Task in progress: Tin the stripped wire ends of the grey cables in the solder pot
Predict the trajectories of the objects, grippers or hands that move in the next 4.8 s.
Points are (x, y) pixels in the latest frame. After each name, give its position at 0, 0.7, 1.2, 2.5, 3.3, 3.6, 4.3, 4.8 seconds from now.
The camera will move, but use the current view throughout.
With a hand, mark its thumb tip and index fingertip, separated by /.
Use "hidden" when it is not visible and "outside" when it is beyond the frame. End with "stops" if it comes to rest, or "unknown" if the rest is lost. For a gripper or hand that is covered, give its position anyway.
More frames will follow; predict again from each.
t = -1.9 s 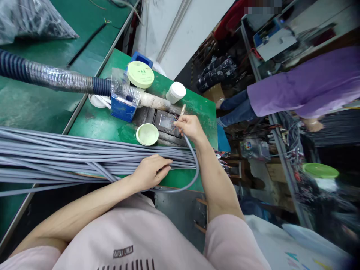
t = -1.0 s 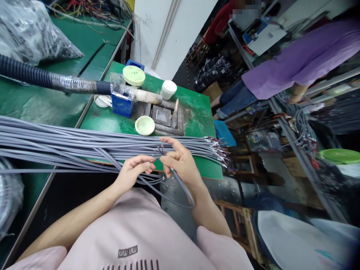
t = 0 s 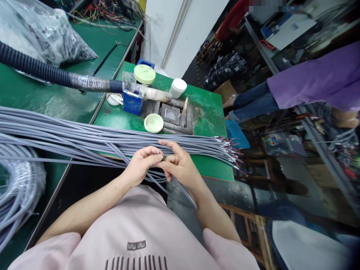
grey cable with stripped end: (192, 203) (192, 202) (210, 216) hidden hidden hidden hidden hidden
grey cable with stripped end: hidden hidden hidden (206, 198) (186, 204) (184, 196) (169, 176) (185, 170)
left hand: (164, 156)/(162, 156) (163, 154)/(160, 156) (176, 162)/(176, 159) (191, 167)/(191, 158) (158, 148)/(157, 151) (159, 146)/(157, 150) (167, 148)/(165, 152) (161, 153)/(162, 152)
right hand: (158, 163)/(158, 143) (162, 158)/(164, 149) (212, 176)/(208, 170) (227, 171)/(218, 167) (173, 169)/(169, 177) (171, 173)/(166, 175) (171, 148)/(166, 151) (157, 121)/(158, 127)

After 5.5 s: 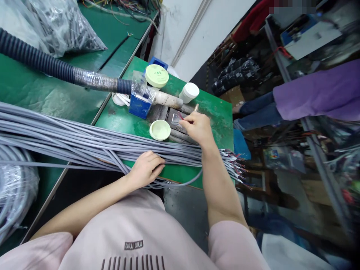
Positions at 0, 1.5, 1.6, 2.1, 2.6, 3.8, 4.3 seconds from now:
grey cable with stripped end: (192, 181) (196, 180) (196, 183) (183, 206) (178, 213) (181, 217) (179, 211)
left hand: (164, 166)/(166, 164) (164, 165)/(167, 164) (164, 163)/(167, 162) (166, 163)/(164, 162) (170, 174)/(171, 173) (172, 172)/(165, 170) (179, 175)/(168, 172)
right hand: (179, 121)/(179, 125) (186, 123)/(187, 129) (184, 131)/(187, 138) (168, 165)/(167, 169) (168, 175)/(166, 186) (178, 169)/(174, 168) (169, 159)/(169, 163)

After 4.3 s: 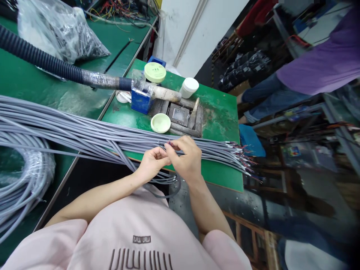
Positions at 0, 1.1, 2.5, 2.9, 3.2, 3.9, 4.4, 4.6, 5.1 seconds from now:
grey cable with stripped end: (177, 191) (209, 170) (200, 146) (202, 147) (205, 191) (167, 205) (182, 214) (180, 213) (182, 209)
left hand: (176, 160)/(167, 158) (166, 186)/(171, 179) (168, 164)/(174, 154) (168, 162)/(174, 153) (166, 144)/(173, 152) (165, 160)/(164, 176) (171, 165)/(165, 168) (164, 158)/(161, 159) (166, 161)/(161, 164)
right hand: (167, 144)/(167, 149) (179, 111)/(175, 113) (193, 99)/(191, 102) (193, 98)/(191, 102) (184, 145)/(175, 142) (173, 190)/(160, 187) (168, 176)/(169, 185) (166, 176)/(167, 186) (162, 165)/(166, 166)

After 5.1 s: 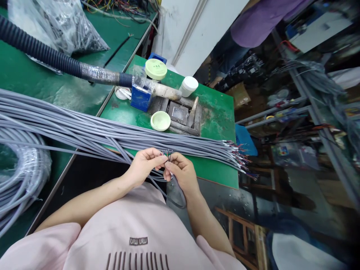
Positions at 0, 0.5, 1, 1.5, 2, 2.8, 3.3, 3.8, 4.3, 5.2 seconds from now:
grey cable with stripped end: (183, 205) (181, 206) (197, 192) (202, 169) (202, 166) (209, 189) (214, 217) (204, 161) hidden hidden
grey cable with stripped end: hidden hidden hidden hidden hidden hidden hidden (167, 189) (200, 206) (185, 212)
left hand: (168, 158)/(162, 161) (168, 154)/(163, 158) (183, 145)/(179, 146) (173, 148)/(175, 141) (173, 149)/(176, 141) (173, 153)/(176, 146) (175, 157)/(178, 155) (181, 158)/(177, 158) (182, 175)/(183, 166) (169, 148)/(166, 147)
right hand: (164, 162)/(168, 164) (167, 155)/(170, 160) (181, 138)/(186, 144) (186, 116)/(191, 116) (184, 115)/(187, 115) (197, 142)/(198, 148) (221, 176)/(219, 182) (181, 182)/(172, 178) (216, 182)/(204, 174) (179, 170)/(172, 172)

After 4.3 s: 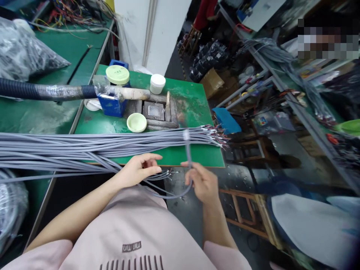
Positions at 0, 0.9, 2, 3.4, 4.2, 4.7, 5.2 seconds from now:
grey cable with stripped end: (183, 194) (168, 203) (167, 201) (164, 181) (168, 163) (167, 161) (164, 163)
left hand: (161, 169)/(163, 161) (143, 147)/(142, 148) (143, 145)/(143, 144) (148, 144)/(147, 148) (138, 149)/(140, 147) (136, 147)/(139, 146) (144, 123)/(143, 125)
right hand: (192, 168)/(182, 163) (158, 165)/(154, 169) (156, 161)/(151, 167) (153, 145)/(148, 146) (137, 119)/(140, 123) (136, 120)/(140, 124) (146, 121)/(147, 126)

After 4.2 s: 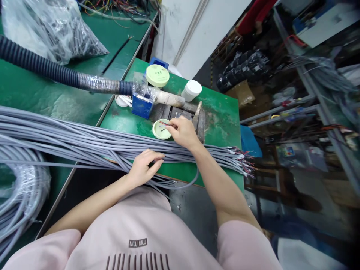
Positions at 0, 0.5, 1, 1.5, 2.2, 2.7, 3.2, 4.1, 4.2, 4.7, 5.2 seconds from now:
grey cable with stripped end: (191, 183) (190, 181) (193, 189) (197, 184) (198, 177) (198, 176) (204, 181) (193, 213) (192, 214) (192, 221) (184, 215)
left hand: (162, 161)/(165, 159) (162, 159)/(165, 158) (180, 138)/(175, 137) (193, 146)/(191, 140) (159, 157)/(164, 150) (158, 157)/(164, 150) (159, 158)/(163, 152) (180, 163)/(176, 169) (180, 164)/(179, 171) (197, 183)/(193, 180) (190, 174)/(186, 177)
right hand: (166, 126)/(168, 131) (165, 127)/(167, 131) (181, 135)/(180, 140) (192, 125)/(191, 130) (188, 117)/(187, 120) (189, 116)/(190, 119) (194, 119)/(195, 125) (182, 171)/(181, 151) (185, 168)/(182, 153) (189, 158)/(184, 153) (179, 153)/(179, 154)

